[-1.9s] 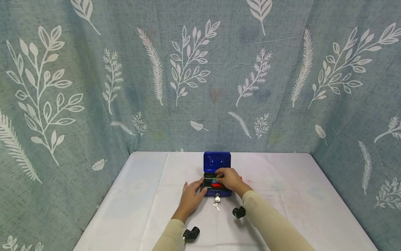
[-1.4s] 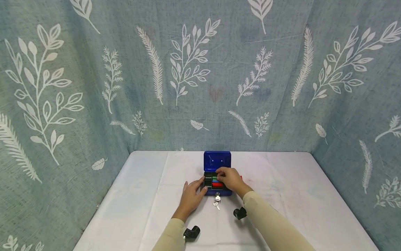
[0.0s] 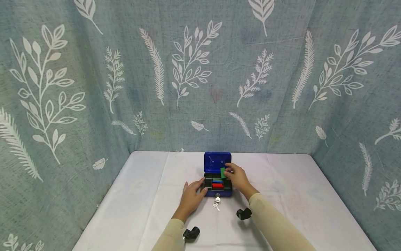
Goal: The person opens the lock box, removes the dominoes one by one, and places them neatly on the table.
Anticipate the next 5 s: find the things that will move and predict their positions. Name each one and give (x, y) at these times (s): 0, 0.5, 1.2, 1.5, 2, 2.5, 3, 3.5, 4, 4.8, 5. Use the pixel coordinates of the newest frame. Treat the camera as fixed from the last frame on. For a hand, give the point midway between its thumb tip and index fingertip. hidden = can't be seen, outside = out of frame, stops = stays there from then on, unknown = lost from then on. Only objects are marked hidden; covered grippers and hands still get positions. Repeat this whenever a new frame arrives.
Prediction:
green domino: (223, 173) (226, 174) (233, 175) (236, 175) (240, 176) (243, 178) (245, 180) stops
right hand: (217, 168) (220, 170) (226, 172) (229, 172) (233, 173) (237, 175) (239, 176) stops

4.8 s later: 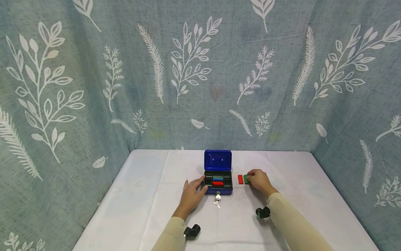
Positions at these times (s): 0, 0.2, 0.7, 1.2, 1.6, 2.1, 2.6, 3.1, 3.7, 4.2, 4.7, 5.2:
right hand: (240, 176) (240, 177) (241, 176) (239, 173) (233, 171) (226, 171) (219, 171) (213, 173) (210, 176) (210, 176) (210, 175) (212, 171)

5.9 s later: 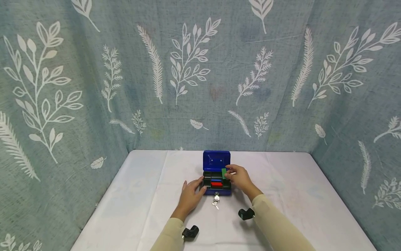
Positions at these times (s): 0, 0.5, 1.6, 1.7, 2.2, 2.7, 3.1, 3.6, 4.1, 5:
green domino: (224, 173) (229, 173) (240, 173) (241, 173) (246, 174) (248, 175) (250, 177) stops
right hand: (218, 170) (223, 171) (233, 171) (234, 171) (239, 172) (241, 173) (243, 175) stops

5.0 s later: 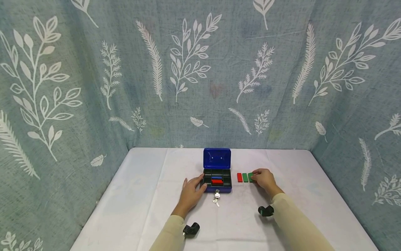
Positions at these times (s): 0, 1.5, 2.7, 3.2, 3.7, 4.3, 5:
right hand: (244, 175) (244, 177) (247, 177) (243, 176) (235, 174) (224, 173) (212, 173)

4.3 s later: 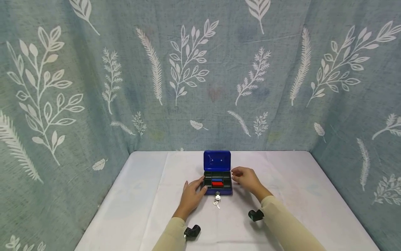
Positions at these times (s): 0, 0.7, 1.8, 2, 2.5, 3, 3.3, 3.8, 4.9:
right hand: (224, 174) (212, 175) (207, 178) stops

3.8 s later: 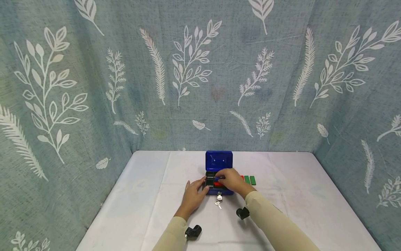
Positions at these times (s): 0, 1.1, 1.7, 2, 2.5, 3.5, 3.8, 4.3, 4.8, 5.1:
blue domino: (217, 179) (218, 179) (217, 178) (218, 178) (219, 177) (221, 174) (223, 174) (226, 174) (230, 175) (233, 175)
right hand: (209, 179) (211, 180) (210, 175) (211, 174) (211, 173) (214, 170) (216, 170) (219, 171) (223, 171) (226, 171)

